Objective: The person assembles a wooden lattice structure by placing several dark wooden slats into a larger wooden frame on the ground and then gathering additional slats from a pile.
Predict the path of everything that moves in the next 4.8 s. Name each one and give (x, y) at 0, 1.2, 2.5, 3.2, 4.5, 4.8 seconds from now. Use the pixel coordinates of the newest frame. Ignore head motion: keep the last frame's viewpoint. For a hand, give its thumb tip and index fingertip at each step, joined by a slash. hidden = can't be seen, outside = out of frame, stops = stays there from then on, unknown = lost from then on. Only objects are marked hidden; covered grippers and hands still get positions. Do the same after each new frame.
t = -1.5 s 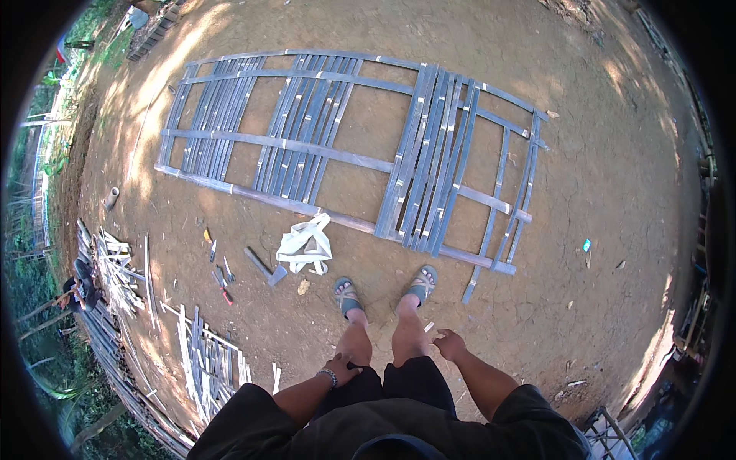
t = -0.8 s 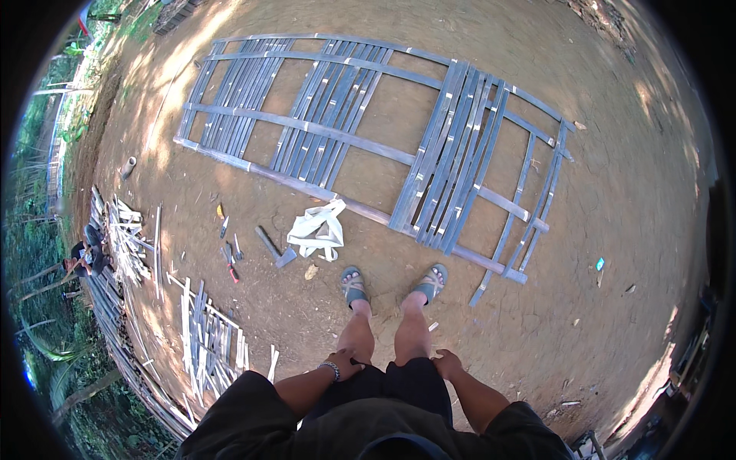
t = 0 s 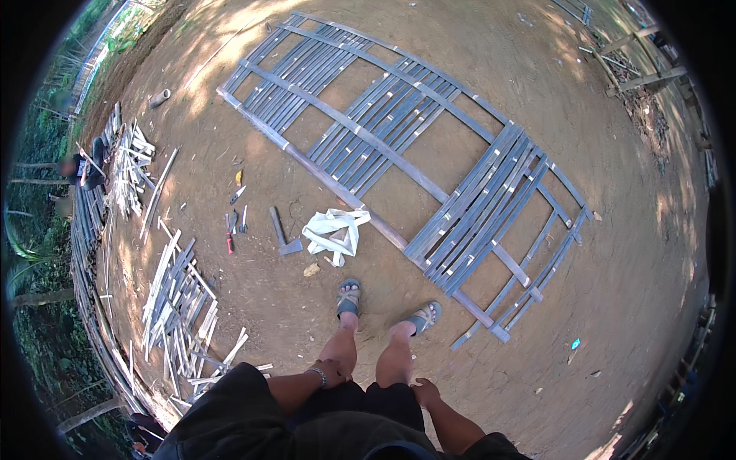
left hand: (348, 379)/(340, 365) (345, 374)/(339, 361) (326, 357)/(324, 352) (337, 360)/(331, 358) (345, 370)/(345, 361) (351, 364)/(353, 354)
right hand: (411, 392)/(410, 386) (408, 389)/(403, 383) (388, 382)/(397, 376) (391, 383)/(399, 378) (419, 380)/(427, 371) (435, 386)/(440, 382)

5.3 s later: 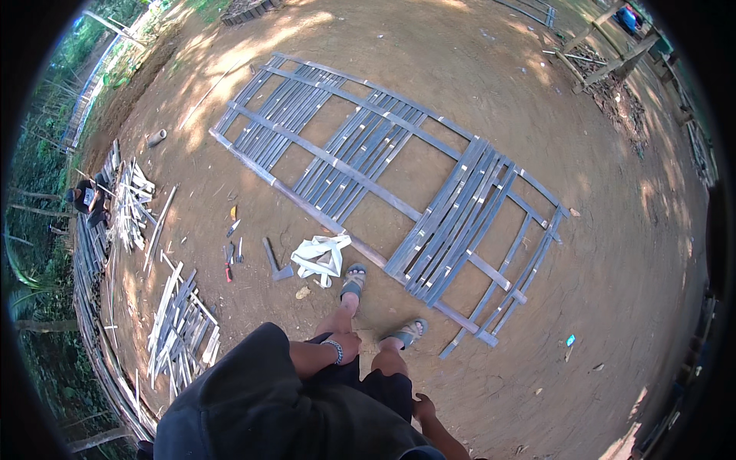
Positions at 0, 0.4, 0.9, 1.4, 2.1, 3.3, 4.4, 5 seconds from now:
left hand: (355, 351)/(355, 345) (343, 329)/(342, 327) (304, 313)/(300, 307) (340, 298)/(335, 288) (398, 249)/(395, 243) (409, 251)/(405, 251) (407, 249)/(402, 247) (398, 257)/(413, 254)
right hand: (408, 400)/(416, 394) (396, 382)/(408, 378) (369, 361)/(379, 358) (364, 348)/(378, 342) (434, 282)/(440, 277) (416, 271)/(421, 267) (395, 272)/(404, 260) (401, 273)/(417, 265)

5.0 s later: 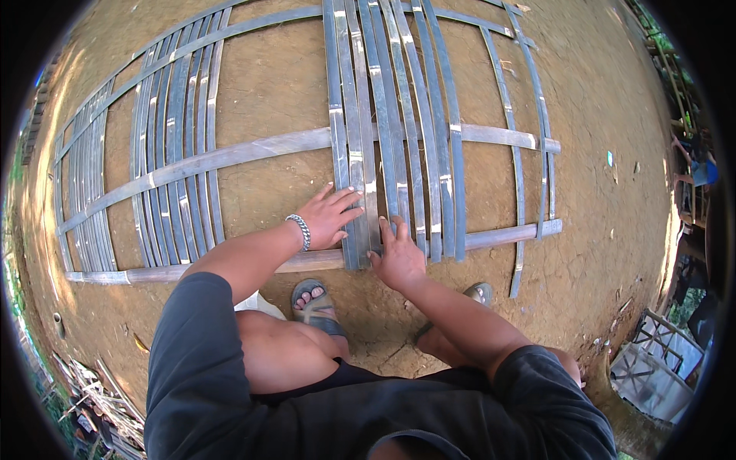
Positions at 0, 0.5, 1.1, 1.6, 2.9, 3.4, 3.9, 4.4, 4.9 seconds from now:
narrow dark bamboo slat: (544, 129) (544, 129) (544, 129) (544, 129) (499, 117) (472, 116) (470, 118) (466, 119) (467, 113)
left hand: (344, 234)/(362, 208) (354, 250)/(381, 224) unknown
right hand: (373, 256)/(385, 222) (385, 252)/(404, 221) (407, 240)/(428, 215) (415, 242)/(441, 213) (486, 202)/(497, 181) (466, 201)/(476, 175) (464, 201)/(474, 175) (460, 202)/(473, 176) (466, 200)/(479, 179)

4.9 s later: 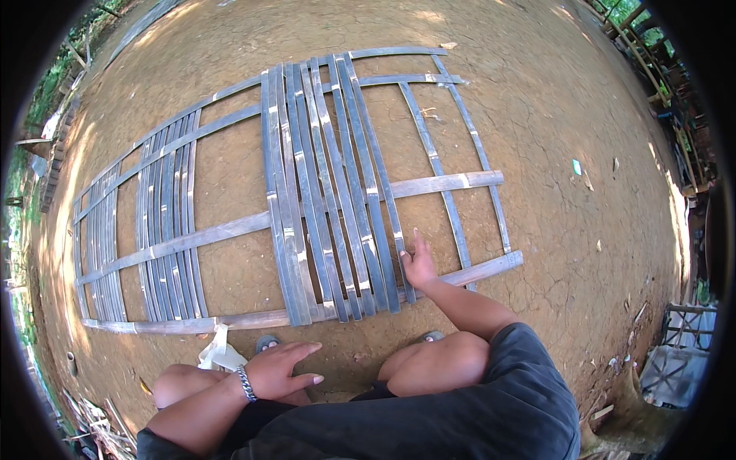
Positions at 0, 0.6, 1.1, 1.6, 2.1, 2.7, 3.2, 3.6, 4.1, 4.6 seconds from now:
dark bamboo slat: (271, 194) (271, 194) (271, 194) (271, 194) (280, 198) (276, 198) (246, 207) (235, 211) (247, 209) (245, 209)
pair of grey bamboo slats: (287, 193) (287, 193) (287, 193) (287, 193) (285, 196) (290, 192) (270, 202) (265, 203) (261, 205) (259, 206)
left hand: (319, 382)/(317, 346) (322, 384)/(320, 348) (323, 379)/(321, 344) (263, 356)/(266, 323) (296, 263)/(294, 257) (298, 269)/(300, 261) (263, 278)/(267, 267) (257, 278)/(260, 269) (261, 279)/(265, 265) (262, 278)/(266, 267)
right hand: (403, 254)/(416, 232) (407, 253)/(418, 231) (406, 250)/(416, 231) (411, 248)/(417, 222) (298, 278)/(307, 250) (305, 270)/(321, 243) (279, 281)/(294, 250) (274, 288)/(288, 256) (273, 294)/(285, 259) (278, 288)/(286, 257)

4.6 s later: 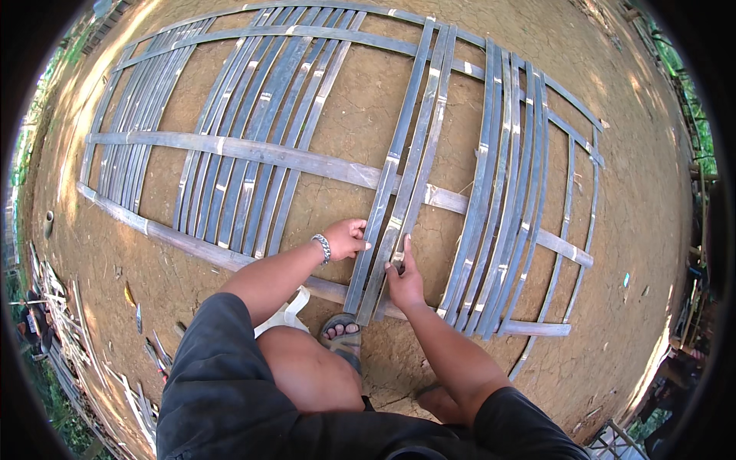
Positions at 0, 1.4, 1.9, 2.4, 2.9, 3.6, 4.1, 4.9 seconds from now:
bunch of three dark bamboo slats: (485, 190) (485, 190) (485, 190) (485, 190) (485, 190) (485, 190) (477, 189) (442, 174)
left hand: (368, 246)/(373, 234) (380, 251)/(383, 236) (384, 242)/(384, 226) (383, 246)/(385, 228) (384, 245)/(387, 231) (418, 240)/(415, 223) (458, 253)/(454, 254) (424, 248)/(423, 246)
right hand: (386, 267)/(410, 238) (387, 270)/(412, 238) (386, 271)/(412, 240) (386, 273)/(414, 240) (386, 273)/(414, 240) (465, 274)/(488, 258) (463, 259)/(472, 250) (429, 255)/(435, 246)

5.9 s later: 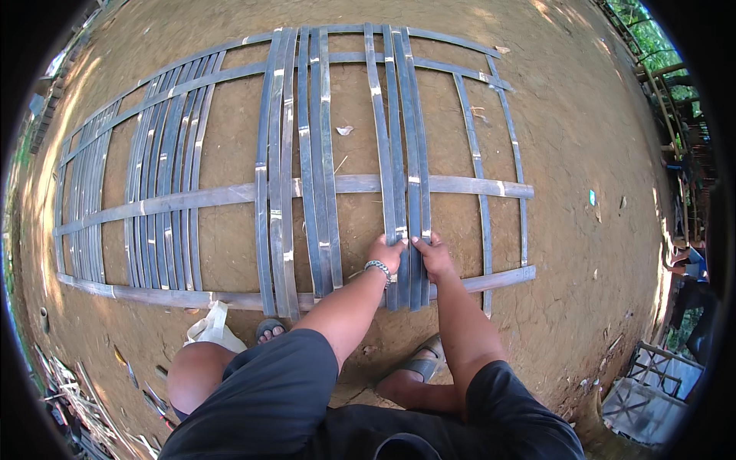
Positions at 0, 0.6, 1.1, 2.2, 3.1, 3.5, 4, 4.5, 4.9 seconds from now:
bunch of dark bamboo slats: (399, 167) (365, 165) (358, 165) (360, 167) (368, 157) (368, 157) (368, 157) (368, 157) hidden
narrow dark bamboo slat: (424, 168) (389, 167) (385, 166) (386, 168) (387, 156) (387, 156) (387, 156) hidden hidden
left hand: (404, 242)/(397, 239) (371, 240)/(369, 242) (370, 251)/(339, 228) (365, 253)/(338, 227) (330, 448)/(308, 430) outside outside outside outside
right hand: (414, 238)/(413, 235) (383, 240)/(382, 238) (377, 242)/(376, 236) (375, 239)/(374, 237) (471, 452)/(477, 433) (529, 441)/(524, 429) (527, 430)/(528, 410) outside outside

